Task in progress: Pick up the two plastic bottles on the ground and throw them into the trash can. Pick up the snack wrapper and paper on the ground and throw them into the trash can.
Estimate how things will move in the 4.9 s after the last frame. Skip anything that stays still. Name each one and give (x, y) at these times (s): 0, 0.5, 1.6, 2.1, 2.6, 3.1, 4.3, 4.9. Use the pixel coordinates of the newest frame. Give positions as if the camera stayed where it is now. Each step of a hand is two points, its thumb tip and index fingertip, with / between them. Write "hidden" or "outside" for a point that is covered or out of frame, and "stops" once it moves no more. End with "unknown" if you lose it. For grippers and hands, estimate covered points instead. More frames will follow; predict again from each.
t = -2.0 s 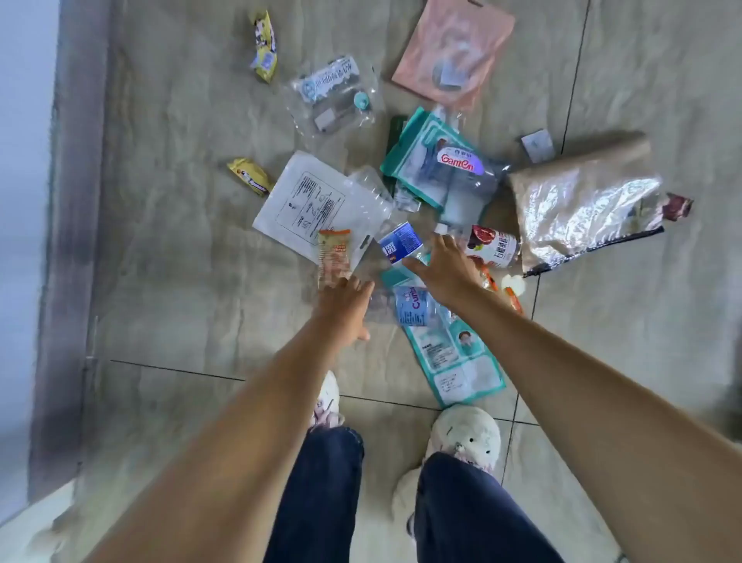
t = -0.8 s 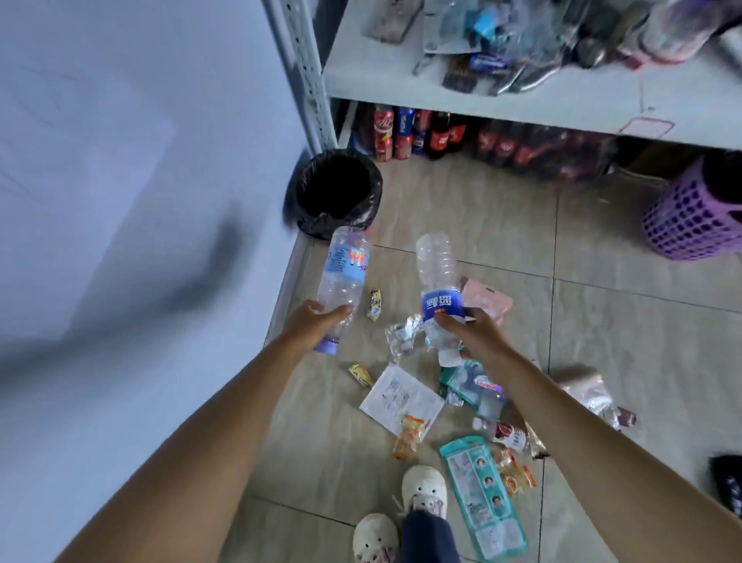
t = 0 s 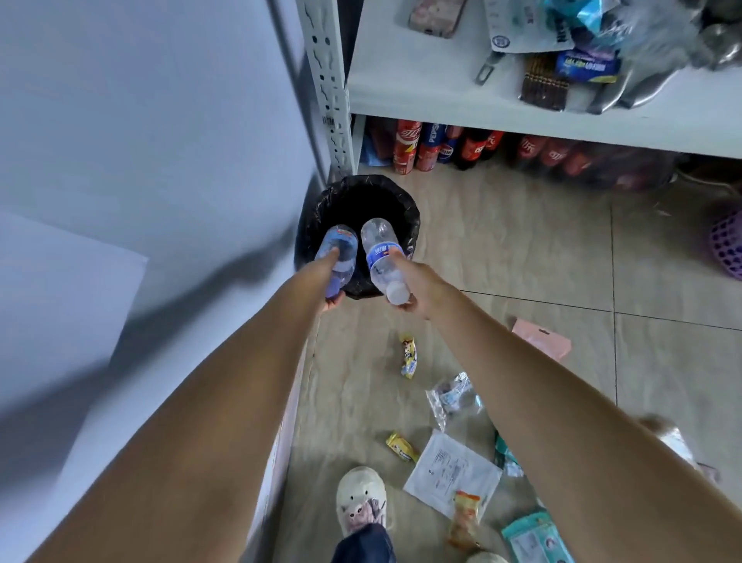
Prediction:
clear bottle with light blue label: (337, 258) (355, 246) stops
yellow snack wrapper: (402, 447) (402, 447) (402, 447) (397, 449) (408, 444) (407, 386) (405, 382) (413, 376)
yellow and blue snack wrapper: (408, 356) (408, 356) (408, 356) (408, 356) (408, 356) (408, 356) (404, 391) hidden
white printed paper packet: (451, 475) (451, 475) (451, 475) (438, 476) (478, 461) (483, 380) (478, 367) (499, 367)
clear and orange snack wrapper: (465, 519) (465, 519) (465, 519) (466, 508) (501, 492) (476, 402) (473, 393) (491, 391)
left hand: (344, 250)/(342, 265) (344, 300)/(339, 306) (407, 471)/(399, 456) (400, 442)/(388, 434) (406, 432)/(396, 427) (405, 366)/(394, 363) (401, 362)/(386, 354) (399, 356)/(391, 357)
right hand: (385, 248)/(386, 270) (429, 304)/(441, 297) (461, 517)/(475, 459) (462, 488)/(474, 450) (501, 479)/(508, 477) (487, 394)/(494, 408) (482, 381)/(499, 381) (500, 380)/(512, 381)

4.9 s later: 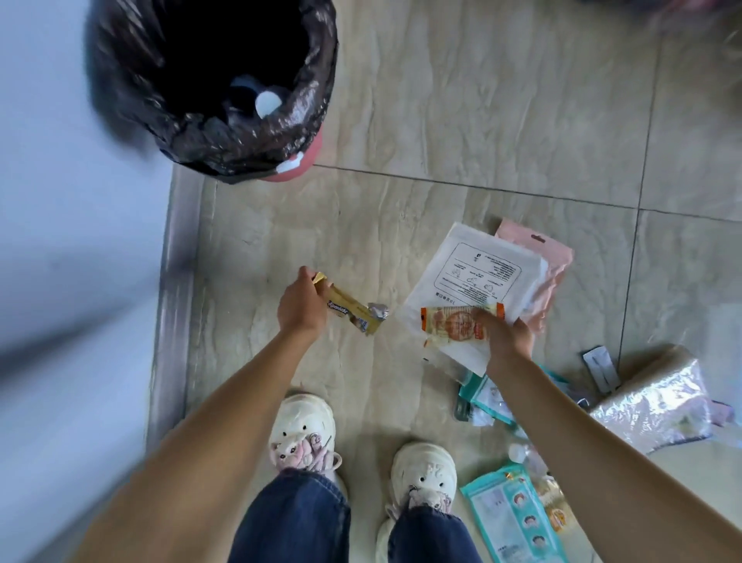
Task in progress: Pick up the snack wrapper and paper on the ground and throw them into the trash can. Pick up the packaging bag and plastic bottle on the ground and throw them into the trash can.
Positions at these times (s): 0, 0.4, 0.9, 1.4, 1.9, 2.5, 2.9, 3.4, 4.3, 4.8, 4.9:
yellow snack wrapper: (347, 305) (212, 111) outside hidden hidden hidden hidden hidden hidden hidden hidden
white printed paper packet: (473, 288) (462, 113) outside (241, 30) stops
clear and orange snack wrapper: (458, 323) (432, 157) outside hidden hidden hidden hidden hidden hidden hidden hidden
teal mask packaging bag: (514, 518) (514, 518) (514, 518) (514, 518) (514, 518) (514, 518) (514, 518) (514, 518) (594, 548) (662, 476) (646, 451)
left hand: (322, 276)/(313, 278) (150, 57)/(148, 69) outside (126, 23)/(153, 59) (293, 272)/(286, 229) outside outside (490, 521)/(474, 505) (513, 507)/(497, 508) (543, 507)/(528, 481) (544, 512)/(535, 490)
right hand: (472, 308)/(490, 308) (450, 134)/(474, 143) outside (272, 90)/(300, 58) (499, 296)/(507, 235) outside outside (526, 522)/(547, 499) outside (683, 509)/(694, 500) (672, 481)/(681, 466)

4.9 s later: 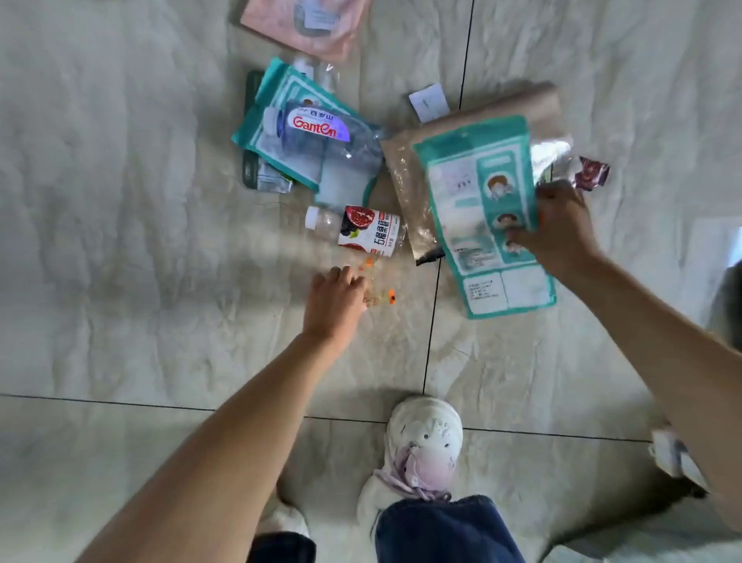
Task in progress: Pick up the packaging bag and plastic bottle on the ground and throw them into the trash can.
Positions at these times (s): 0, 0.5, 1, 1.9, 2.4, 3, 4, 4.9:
teal mask packaging bag: (487, 217) (446, 191) (454, 247) (457, 250) (484, 181) hidden hidden hidden
crumpled orange snack wrapper: (373, 288) (352, 230) (342, 271) (366, 258) (233, 155) hidden hidden outside
pomegranate juice bottle: (361, 229) (380, 234) (360, 233) (373, 212) (255, 76) hidden hidden hidden
shiny brown mailer bag: (475, 145) (532, 125) (518, 296) (507, 319) (466, 301) hidden hidden outside
left hand: (363, 302)/(358, 282) (342, 250)/(335, 202) (341, 282)/(309, 260) (359, 257)/(344, 256) (245, 151)/(244, 177) unknown
right hand: (504, 236)/(521, 222) (452, 173)/(459, 134) (467, 242)/(482, 226) (470, 253)/(478, 242) (490, 216)/(512, 194) unknown

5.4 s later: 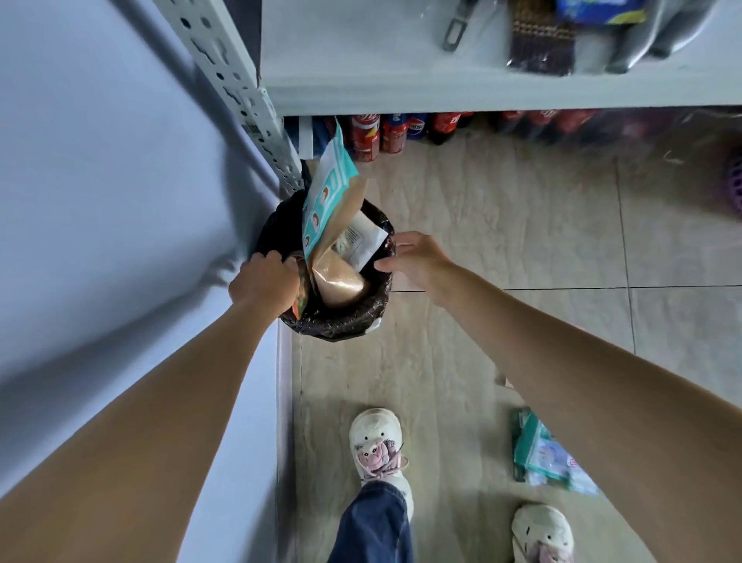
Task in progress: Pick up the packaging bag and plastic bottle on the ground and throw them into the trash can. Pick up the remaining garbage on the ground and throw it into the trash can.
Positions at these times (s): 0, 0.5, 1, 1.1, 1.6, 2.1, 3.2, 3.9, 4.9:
crumpled orange snack wrapper: (299, 290) (340, 332) (408, 401) (408, 401) hidden hidden hidden hidden hidden
Ganten water bottle: (559, 462) (559, 462) (559, 462) (559, 462) (559, 462) (585, 446) (506, 421) (504, 429) (450, 453)
teal mask packaging bag: (545, 454) (545, 454) (545, 454) (545, 454) (545, 454) (539, 442) (542, 438) (548, 444) (471, 437)
brown and white sachet: outside outside outside outside outside outside (624, 421) (595, 382) (618, 409)
white and dark red sachet: (638, 435) (638, 435) (638, 435) (638, 435) (638, 435) (638, 435) (641, 423) (614, 387) (647, 408)
pink plastic pouch: (542, 354) (542, 354) (542, 354) (542, 354) (542, 354) (542, 354) (542, 354) (542, 354) (596, 399)
left hand: (282, 257)/(274, 265) (416, 301)/(396, 290) (666, 478)/(608, 436) (700, 513)/(636, 465) outside/(711, 552) (657, 512)/(638, 470) (565, 438)/(532, 444) (559, 440)/(526, 433) (516, 479)/(472, 464)
right hand: (372, 266)/(390, 238) (544, 342)/(544, 298) outside outside outside outside (630, 442)/(638, 430) (583, 393)/(585, 387) (606, 420)/(616, 408)

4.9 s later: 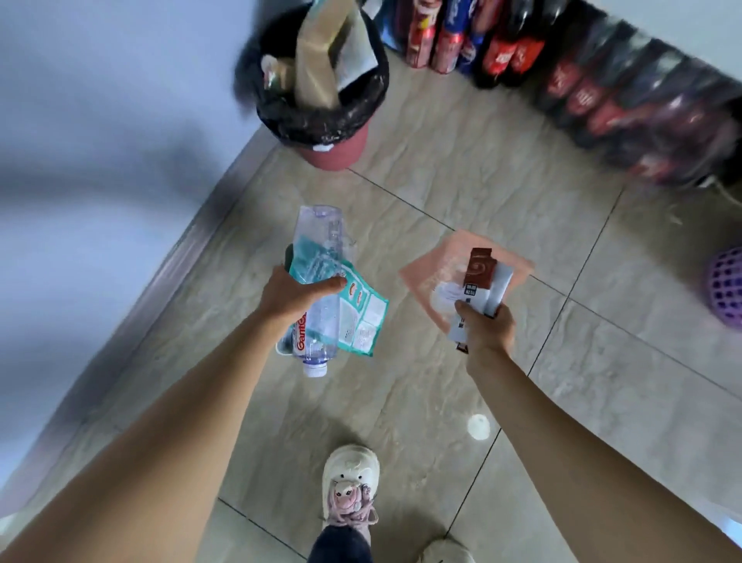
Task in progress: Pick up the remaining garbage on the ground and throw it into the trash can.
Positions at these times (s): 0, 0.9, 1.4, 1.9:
Ganten water bottle: (318, 290) outside (291, 60) (301, 67)
teal mask packaging bag: (345, 302) (273, 14) (307, 111) (321, 119)
brown and white sachet: (473, 293) outside (370, 37) (343, 34)
white and dark red sachet: (495, 293) outside hidden hidden
pink plastic pouch: (461, 282) (333, 3) (335, 58) (334, 49)
left hand: (346, 281)/(322, 266) outside (303, 21)/(257, 12) (295, 29)/(274, 8)
right hand: (458, 304)/(473, 300) (354, 14)/(368, 30) (354, 58)/(388, 40) (336, 38)/(361, 32)

